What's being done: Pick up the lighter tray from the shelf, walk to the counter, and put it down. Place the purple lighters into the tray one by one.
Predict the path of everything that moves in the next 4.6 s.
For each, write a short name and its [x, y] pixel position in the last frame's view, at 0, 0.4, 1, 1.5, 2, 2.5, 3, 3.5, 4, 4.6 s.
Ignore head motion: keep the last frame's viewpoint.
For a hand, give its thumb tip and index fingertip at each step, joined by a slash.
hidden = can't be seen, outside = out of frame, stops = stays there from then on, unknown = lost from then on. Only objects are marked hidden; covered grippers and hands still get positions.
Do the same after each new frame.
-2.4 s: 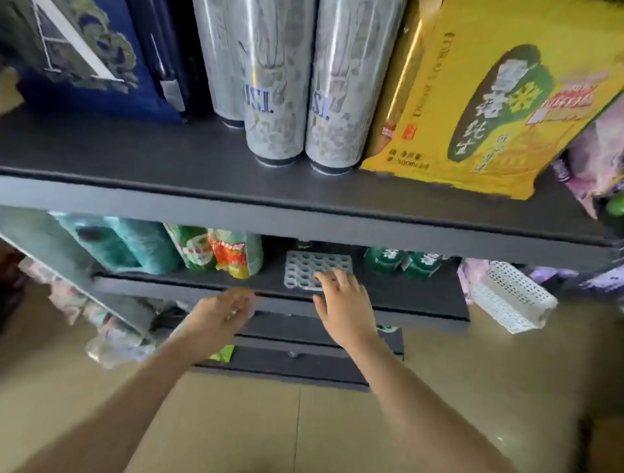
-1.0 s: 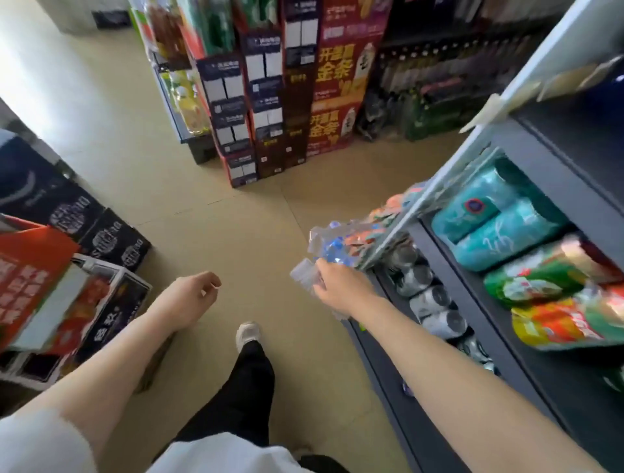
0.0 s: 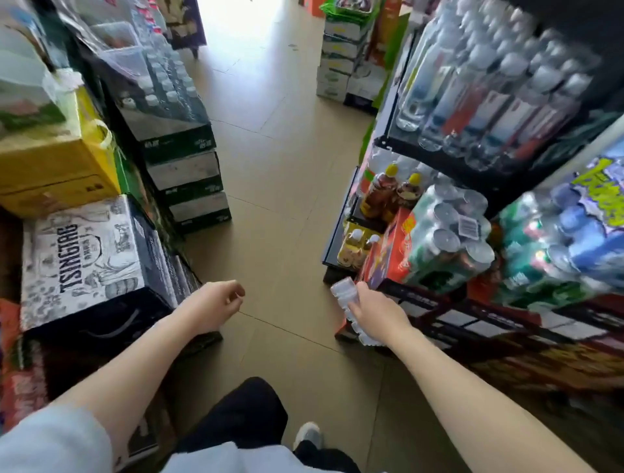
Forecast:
white lighter tray with round holes: [351, 307] [289, 161] [299, 68] outside outside outside outside outside outside outside
left hand: [242, 297]/[245, 293] [208, 189]/[209, 190] [241, 53]/[242, 57] [199, 20]/[199, 24] outside outside outside outside outside outside
right hand: [353, 300]/[358, 299] [288, 155]/[293, 156] [298, 64]/[301, 64] outside outside outside outside outside outside outside

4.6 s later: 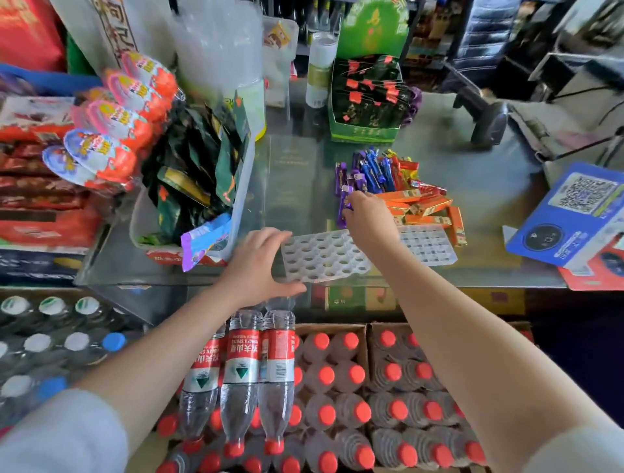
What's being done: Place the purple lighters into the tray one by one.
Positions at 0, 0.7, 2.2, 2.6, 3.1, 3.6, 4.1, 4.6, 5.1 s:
white lighter tray with round holes: [325, 257] [327, 255] [336, 249] [337, 249] [331, 254] [316, 259] [314, 258] [330, 252] [333, 251]
purple lighter: [343, 208] [334, 190] [299, 211] stops
purple lighter: hidden hidden [353, 181] [351, 188] [332, 211] [305, 226] [300, 225] [299, 216] [299, 216]
left hand: [308, 286]/[291, 229] [308, 283]/[294, 229] [311, 274]/[302, 221] [315, 276]/[301, 218] [312, 276]/[297, 219] [310, 276]/[294, 223] stops
right hand: [351, 209]/[353, 206] [332, 202]/[334, 204] [358, 180]/[357, 172] [351, 190]/[364, 193] [326, 216]/[328, 215] [303, 232]/[304, 225] [299, 230]/[305, 226] [318, 211]/[320, 210] [345, 192]/[353, 190]

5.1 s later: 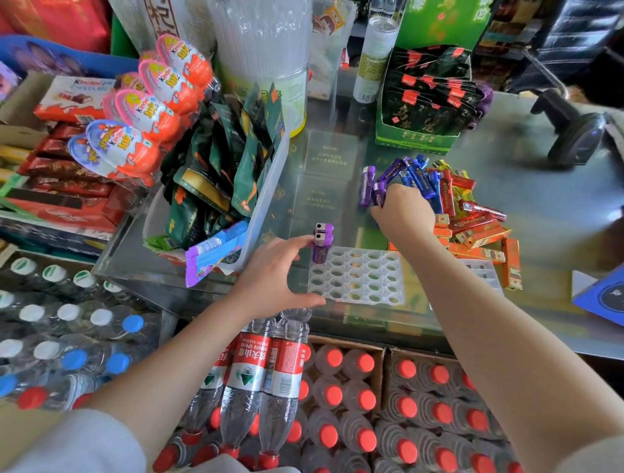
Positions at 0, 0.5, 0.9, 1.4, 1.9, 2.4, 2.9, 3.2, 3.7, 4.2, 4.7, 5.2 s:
white lighter tray with round holes: [356, 276] [350, 279] [335, 288] [351, 277] [343, 276] [353, 270] [355, 269] [344, 276] [350, 271] [358, 264] [344, 273] [357, 267]
purple lighter: [378, 193] [362, 231] [330, 266] [318, 272] [315, 257] [315, 248] stops
purple lighter: [367, 185] [367, 185] [367, 185] [367, 185] [367, 185] [347, 183] [360, 175] [363, 241] [322, 270] [311, 276] [312, 262] [312, 262]
left hand: [325, 300]/[317, 238] [326, 305]/[317, 244] [325, 307]/[315, 247] [325, 303]/[315, 244] [325, 297]/[318, 243] [324, 287]/[320, 232] [325, 292]/[319, 230] [327, 293]/[318, 230] [324, 301]/[315, 244] [324, 299]/[316, 245] [325, 295]/[316, 239] [327, 281]/[331, 238]
right hand: [381, 206]/[391, 203] [360, 238]/[355, 238] [328, 271]/[333, 264] [318, 274]/[323, 269] [318, 265]/[326, 246] [345, 181]/[354, 184] [349, 191]/[356, 187] [350, 252]/[348, 251] [323, 275]/[322, 272] [315, 276]/[328, 278] [351, 244]/[348, 243] [394, 183]/[391, 174]

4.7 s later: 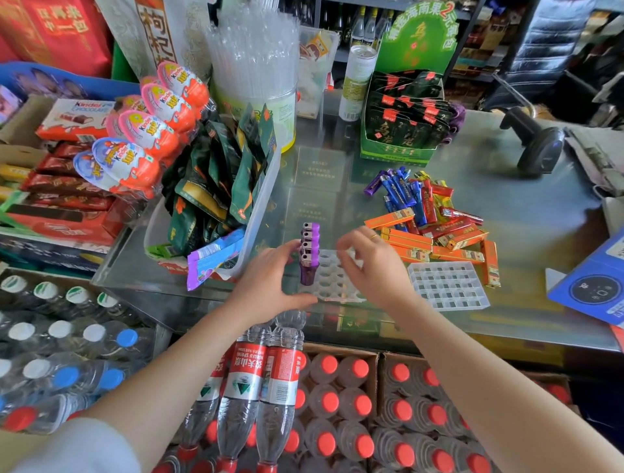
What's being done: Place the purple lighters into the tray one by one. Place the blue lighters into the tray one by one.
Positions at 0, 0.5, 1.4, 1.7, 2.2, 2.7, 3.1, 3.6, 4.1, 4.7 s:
white lighter tray with round holes: [336, 276] [348, 270] [341, 277] [342, 269] [342, 267] [338, 264] [348, 253] [348, 252] [346, 257] [348, 253]
purple lighter: [375, 183] [379, 177] [361, 237] [316, 285] [303, 282] [315, 260] stops
blue lighter: hidden hidden [376, 188] [376, 188] [376, 188] [376, 188] [376, 185] [345, 177] [333, 216] [338, 217]
left hand: [319, 297]/[308, 245] [320, 284]/[323, 243] [317, 301]/[310, 253] [317, 306]/[305, 253] [308, 302]/[305, 253] [316, 288]/[310, 244] [325, 280]/[311, 235] [320, 279]/[310, 230] stops
right hand: [341, 249]/[339, 248] [380, 193]/[376, 184] [348, 250]/[349, 245] [312, 295]/[313, 289] [301, 286]/[314, 276] [348, 256]/[343, 246] [384, 193]/[379, 191] [349, 191]/[350, 191] [329, 231]/[329, 223] [365, 199]/[352, 199]

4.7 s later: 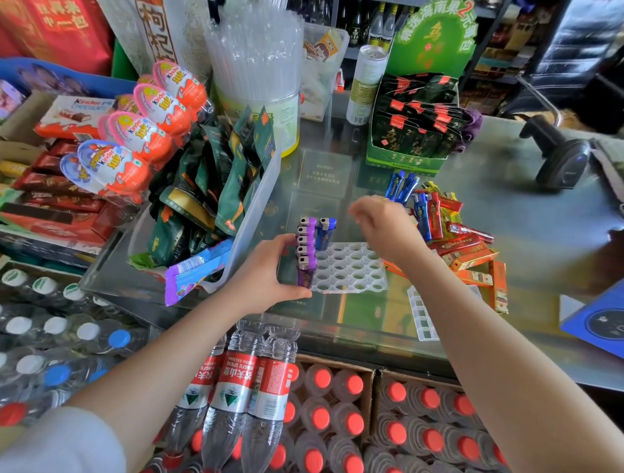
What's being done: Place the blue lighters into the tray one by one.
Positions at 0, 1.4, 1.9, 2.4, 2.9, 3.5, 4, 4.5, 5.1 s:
white lighter tray with round holes: [343, 268] [333, 288] [331, 286] [349, 274] [349, 276] [348, 277] [341, 285] [337, 284] [351, 272]
blue lighter: [395, 184] [337, 255] [323, 251] [332, 239] stops
blue lighter: [422, 215] [422, 215] [422, 215] [422, 215] [411, 208] [371, 229] [337, 263] [331, 262] [333, 246]
left hand: [313, 291]/[308, 239] [312, 308]/[302, 253] [315, 306]/[309, 253] [321, 293]/[320, 237] [320, 302]/[311, 240] [317, 299]/[314, 243] [315, 302]/[306, 243] [315, 300]/[306, 244] [318, 294]/[313, 241]
right hand: [366, 211]/[352, 209] [331, 265]/[329, 260] [324, 262]/[337, 262] [436, 205]/[430, 204] [408, 214]/[414, 218] [369, 230]/[367, 222] [340, 261]/[345, 264] [333, 264]/[342, 261] [370, 225]/[366, 227]

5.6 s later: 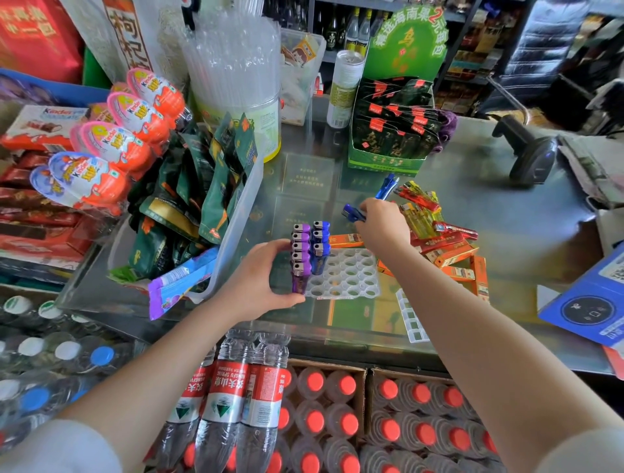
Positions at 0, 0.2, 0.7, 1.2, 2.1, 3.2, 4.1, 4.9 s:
white lighter tray with round holes: [338, 274] [337, 274] [334, 283] [333, 283] [338, 272] [342, 266] [332, 288] [346, 265]
blue lighter: [355, 214] [359, 208] [323, 275] [325, 270] [320, 261] stops
blue lighter: [387, 186] [387, 186] [387, 186] [387, 186] [387, 186] [356, 191] [333, 273] [320, 278]
right hand: [365, 216]/[363, 213] [357, 208]/[356, 208] [330, 268]/[329, 254] [327, 263]/[331, 246] [367, 243]/[362, 241] [351, 200]/[356, 190] [333, 283]/[334, 273] [326, 287]/[330, 280]

